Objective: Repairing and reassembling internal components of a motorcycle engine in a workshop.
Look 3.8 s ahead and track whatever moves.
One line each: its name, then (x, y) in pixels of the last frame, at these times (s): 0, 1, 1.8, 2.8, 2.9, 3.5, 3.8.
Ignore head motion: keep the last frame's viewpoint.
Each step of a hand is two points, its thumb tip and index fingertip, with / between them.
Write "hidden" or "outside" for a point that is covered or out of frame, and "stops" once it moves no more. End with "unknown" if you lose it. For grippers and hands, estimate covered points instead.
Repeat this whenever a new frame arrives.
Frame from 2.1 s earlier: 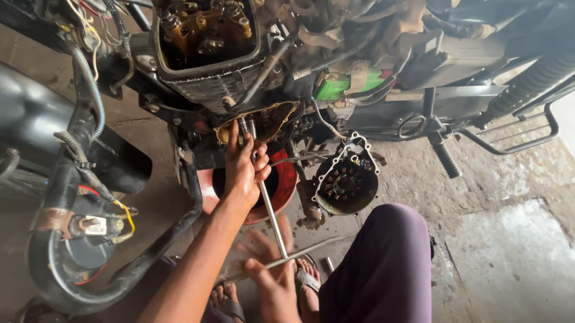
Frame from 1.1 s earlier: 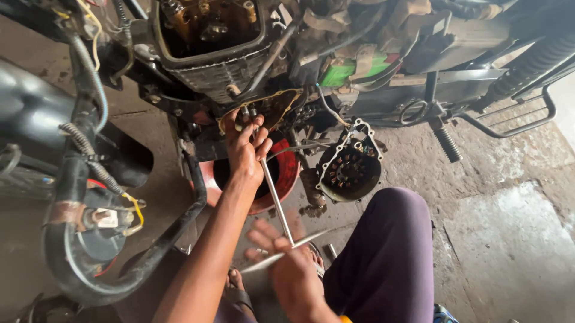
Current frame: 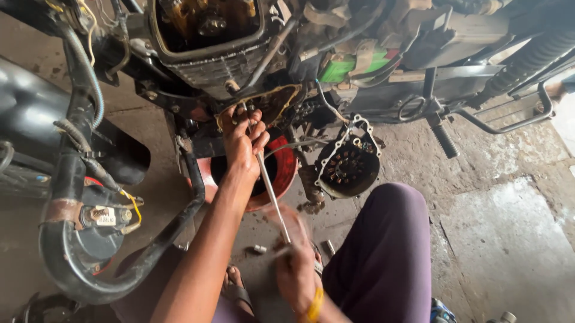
left hand: (249, 114)/(242, 105) (236, 109)/(233, 106) (239, 109)/(238, 109) (243, 115)/(238, 109) (245, 114)/(239, 107) (249, 111)/(248, 107) (251, 113)/(243, 104)
right hand: (283, 246)/(295, 203) (270, 227)/(283, 221) (302, 230)/(286, 225) (300, 230)/(327, 195) (313, 217)/(320, 201) (278, 204)/(266, 215) (271, 195)/(264, 212)

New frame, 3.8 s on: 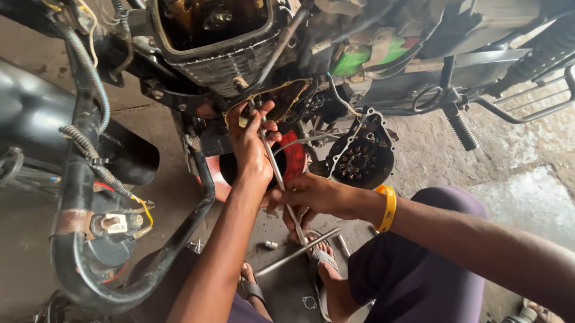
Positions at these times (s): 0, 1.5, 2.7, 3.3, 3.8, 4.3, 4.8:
steel T-handle socket wrench: (281, 184) (287, 186) (285, 188) (288, 190) (300, 193) (389, 209) (481, 268)
left hand: (254, 110)/(245, 102) (242, 106)/(245, 102) (256, 100)/(247, 96) (249, 104)/(247, 104) (246, 107)/(246, 106) stops
right hand: (276, 195)/(271, 212) (287, 195)/(277, 201) (287, 196)/(278, 200) (289, 195)/(281, 200) (305, 202)/(298, 207) (422, 315)/(405, 292) (467, 322)/(467, 318)

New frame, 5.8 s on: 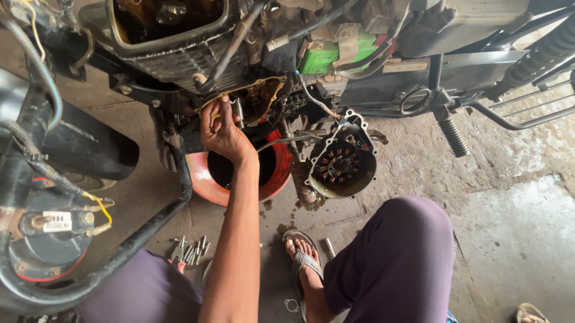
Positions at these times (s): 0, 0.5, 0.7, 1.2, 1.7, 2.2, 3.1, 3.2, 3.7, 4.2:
small metal retainer with bolt: hidden hidden hidden hidden hidden hidden (227, 154) (226, 160) (220, 175) (217, 177)
left hand: (223, 96)/(221, 95) (219, 95)/(217, 94) (219, 101)/(217, 96) (220, 97)/(219, 96) (220, 101)/(218, 98) (218, 106)/(218, 104) (227, 160)/(225, 156) (225, 167)/(222, 163) (218, 183)/(216, 179) (219, 184)/(218, 180)
right hand: (453, 234)/(439, 225) (272, 135)/(255, 106) (236, 121)/(227, 89) (233, 111)/(230, 87) (235, 109)/(232, 87) (237, 108)/(229, 85) (231, 102)/(223, 96) (232, 103)/(222, 94) (239, 106)/(225, 92) (225, 173)/(220, 166)

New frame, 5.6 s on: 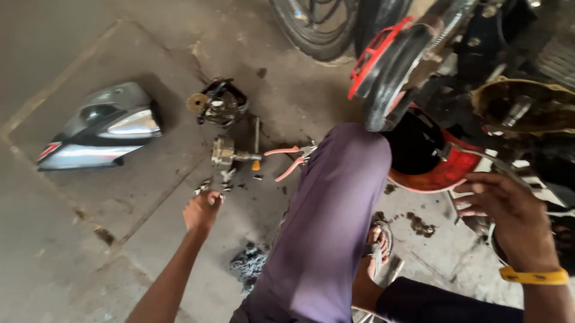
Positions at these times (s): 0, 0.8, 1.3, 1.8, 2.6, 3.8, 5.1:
right hand: (479, 188)/(469, 177) (564, 150)/outside outside (560, 156)/outside (572, 170)/outside outside/(565, 149) (569, 147)/(565, 148)

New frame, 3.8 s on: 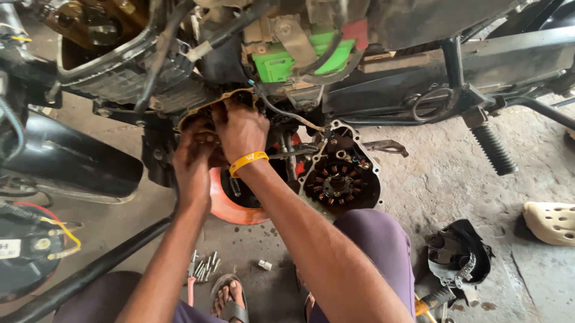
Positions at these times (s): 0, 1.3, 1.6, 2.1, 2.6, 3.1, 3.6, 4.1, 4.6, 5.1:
left hand: (211, 141)/(204, 119) (197, 119)/(201, 124) (198, 120)/(203, 124) (199, 121)/(201, 120) (195, 125)/(191, 116) (203, 131)/(193, 121) (202, 134)/(193, 122) (198, 127)/(189, 120) (199, 129)/(188, 122) (188, 148)/(177, 131)
right hand: (214, 105)/(225, 105) (211, 111)/(220, 108) (211, 122)/(216, 108) (213, 124)/(219, 108) (215, 114)/(223, 105) (211, 115)/(220, 107) (212, 120)/(211, 113) (212, 123)/(217, 112) (212, 128)/(206, 113) (227, 120)/(216, 113)

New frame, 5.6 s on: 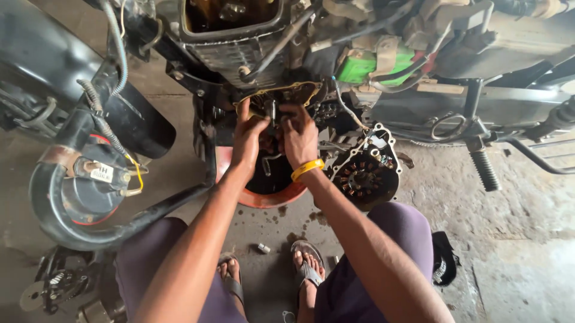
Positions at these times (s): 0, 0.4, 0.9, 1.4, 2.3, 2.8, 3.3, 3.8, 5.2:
left hand: (268, 120)/(250, 94) (261, 119)/(247, 96) (255, 121)/(250, 103) (255, 122)/(249, 100) (246, 112)/(253, 108) (253, 118)/(244, 102) (257, 122)/(244, 104) (255, 122)/(247, 106) (262, 131)/(249, 111)
right hand: (284, 119)/(280, 110) (270, 116)/(267, 94) (264, 118)/(262, 95) (258, 116)/(254, 97) (260, 109)/(251, 107) (262, 108)/(248, 101) (265, 109)/(267, 98) (264, 102)/(269, 95) (272, 133)/(273, 124)

